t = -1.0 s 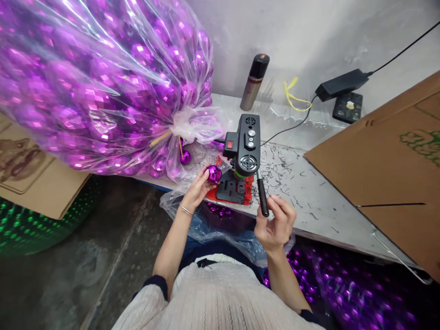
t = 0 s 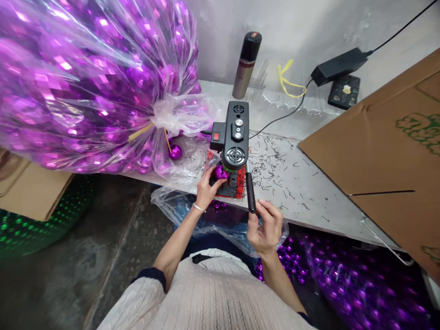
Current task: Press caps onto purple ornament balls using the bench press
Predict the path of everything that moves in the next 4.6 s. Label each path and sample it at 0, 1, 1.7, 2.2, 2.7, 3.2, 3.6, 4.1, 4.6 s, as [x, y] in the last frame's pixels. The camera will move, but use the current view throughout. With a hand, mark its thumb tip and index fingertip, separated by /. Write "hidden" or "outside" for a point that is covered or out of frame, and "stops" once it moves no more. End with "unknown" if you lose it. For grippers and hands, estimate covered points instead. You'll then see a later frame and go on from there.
black press lever handle: [250, 193] [245, 201] [245, 201] [251, 200] [249, 199] [251, 199] [250, 200] [249, 200] [245, 202]
purple ornament ball: [221, 171] [227, 176] [226, 176] [222, 216] hidden hidden hidden hidden hidden
purple ornament ball: [175, 152] [175, 152] [175, 152] [175, 152] [184, 148] [210, 170] [222, 175] stops
left hand: [226, 178]/[219, 166] [231, 184]/[224, 168] [231, 184]/[224, 168] [223, 214]/[213, 188] [190, 149]/[180, 141] [214, 172]/[208, 161] [228, 184]/[222, 169] [232, 184]/[223, 167] [232, 185]/[223, 167]
right hand: [252, 212]/[258, 202] [238, 196]/[233, 199] [241, 197]/[234, 200] [242, 190]/[235, 198] [241, 190]/[235, 198] [242, 189]/[235, 197] [241, 190]/[235, 197] [240, 191]/[234, 197] [238, 197]/[232, 198]

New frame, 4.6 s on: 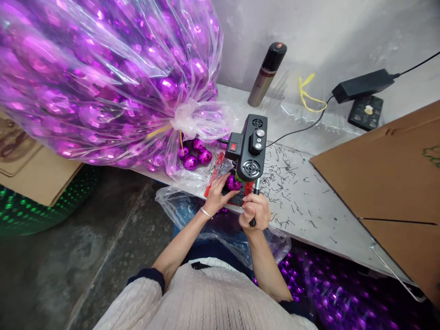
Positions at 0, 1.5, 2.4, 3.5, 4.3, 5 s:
black press lever handle: [253, 213] [259, 214] [262, 213] [260, 212] [254, 212] [247, 214]
purple ornament ball: [234, 183] [234, 219] hidden hidden hidden hidden
purple ornament ball: [204, 157] [204, 157] [208, 177] [235, 182] stops
left hand: [238, 192]/[231, 173] [227, 212]/[226, 192] [201, 177]/[205, 173] [239, 190]/[234, 174] stops
right hand: [247, 208]/[240, 207] [252, 200]/[244, 209] [253, 199]/[246, 208] [252, 202]/[245, 207] [247, 209]/[240, 206] [245, 207]/[238, 208]

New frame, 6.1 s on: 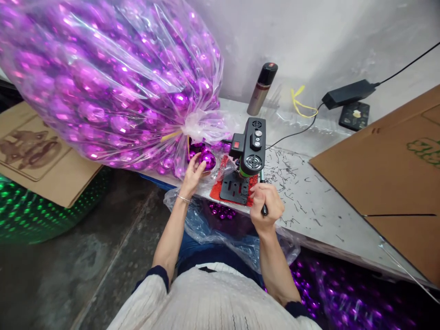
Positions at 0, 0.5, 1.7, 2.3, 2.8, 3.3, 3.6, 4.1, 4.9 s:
black press lever handle: [264, 202] [270, 197] [268, 194] [268, 194] [268, 194] [268, 196] [268, 197] [268, 189] [256, 199]
purple ornament ball: [207, 160] [220, 178] hidden hidden hidden hidden hidden hidden hidden
purple ornament ball: hidden [206, 152] [195, 154] [200, 155] [216, 177] [231, 178] [237, 183] stops
left hand: [206, 161]/[202, 154] [214, 175]/[220, 176] [200, 167]/[199, 157] [205, 157]/[197, 149] [212, 172]/[215, 175] [235, 183]/[226, 173] [240, 190]/[233, 175] [242, 192]/[235, 174] [243, 193]/[236, 174]

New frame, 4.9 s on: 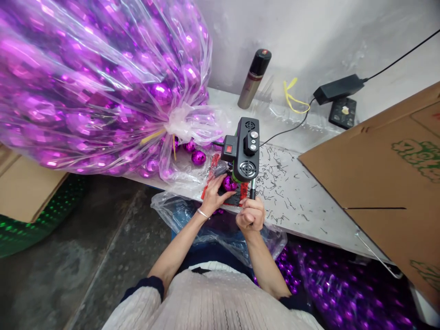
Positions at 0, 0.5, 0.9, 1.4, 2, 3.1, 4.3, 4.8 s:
black press lever handle: [251, 208] [256, 218] [262, 215] [261, 213] [262, 212] [263, 210] [252, 210] [254, 214]
purple ornament ball: [230, 183] [230, 183] [226, 221] hidden hidden hidden hidden hidden
purple ornament ball: [199, 158] [199, 158] [199, 158] [200, 156] [221, 183] [230, 183] stops
left hand: [235, 193]/[227, 174] [235, 192]/[227, 174] [233, 235]/[227, 208] [206, 159]/[197, 148] [225, 190]/[217, 174] [234, 191]/[228, 174] stops
right hand: [247, 217]/[239, 212] [249, 210]/[243, 209] [253, 202]/[246, 206] [253, 201]/[245, 208] [253, 201]/[245, 207] [254, 202]/[246, 207] [247, 210]/[239, 208] [248, 207]/[240, 206]

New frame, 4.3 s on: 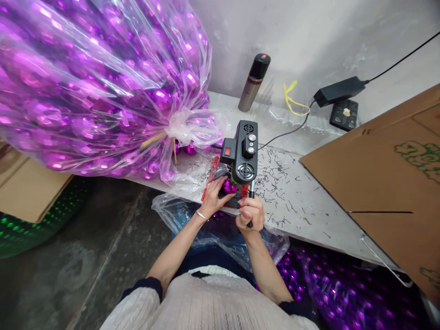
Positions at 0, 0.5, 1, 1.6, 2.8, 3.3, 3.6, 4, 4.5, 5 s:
black press lever handle: [250, 213] [251, 214] [258, 213] [254, 212] [260, 207] [259, 208] [259, 209] [259, 209] [251, 214] [250, 213]
purple ornament ball: [230, 185] [229, 187] [232, 227] hidden hidden hidden hidden hidden hidden hidden
purple ornament ball: [190, 148] [190, 148] [190, 148] [191, 151] [216, 188] [221, 186] [226, 183] [230, 187] stops
left hand: [234, 195]/[228, 177] [234, 194]/[228, 176] [234, 237]/[232, 214] [198, 146]/[192, 146] [222, 190]/[216, 179] [226, 189]/[216, 176] [232, 190]/[223, 175] [234, 193]/[227, 176] stops
right hand: [246, 212]/[238, 211] [247, 210]/[239, 209] [250, 205]/[242, 210] [249, 204]/[241, 210] [260, 228]/[245, 208] [245, 225]/[246, 203] [246, 209]/[246, 202] [245, 207]/[245, 202] [245, 209]/[239, 210] [245, 210]/[239, 210]

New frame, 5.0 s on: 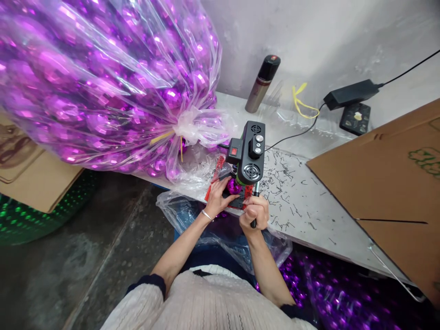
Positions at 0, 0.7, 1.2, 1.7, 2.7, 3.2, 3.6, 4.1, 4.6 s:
black press lever handle: [254, 214] [267, 209] [260, 212] [260, 212] [264, 210] [266, 211] [264, 212] [255, 214] [254, 214]
purple ornament ball: [234, 187] [232, 192] [217, 245] hidden hidden hidden hidden hidden hidden
purple ornament ball: hidden hidden hidden [212, 151] [220, 182] [232, 184] [234, 187] stops
left hand: [239, 196]/[231, 177] [237, 198]/[231, 179] [202, 159]/[203, 148] [217, 151]/[212, 146] [223, 183]/[217, 174] [237, 193]/[230, 176] [239, 195]/[233, 178] stops
right hand: [249, 210]/[242, 211] [258, 200]/[250, 207] [255, 202]/[247, 210] [254, 202]/[246, 210] [256, 199]/[250, 207] [258, 199]/[251, 207] [256, 201]/[249, 207] [251, 207]/[244, 209] [251, 209]/[243, 209]

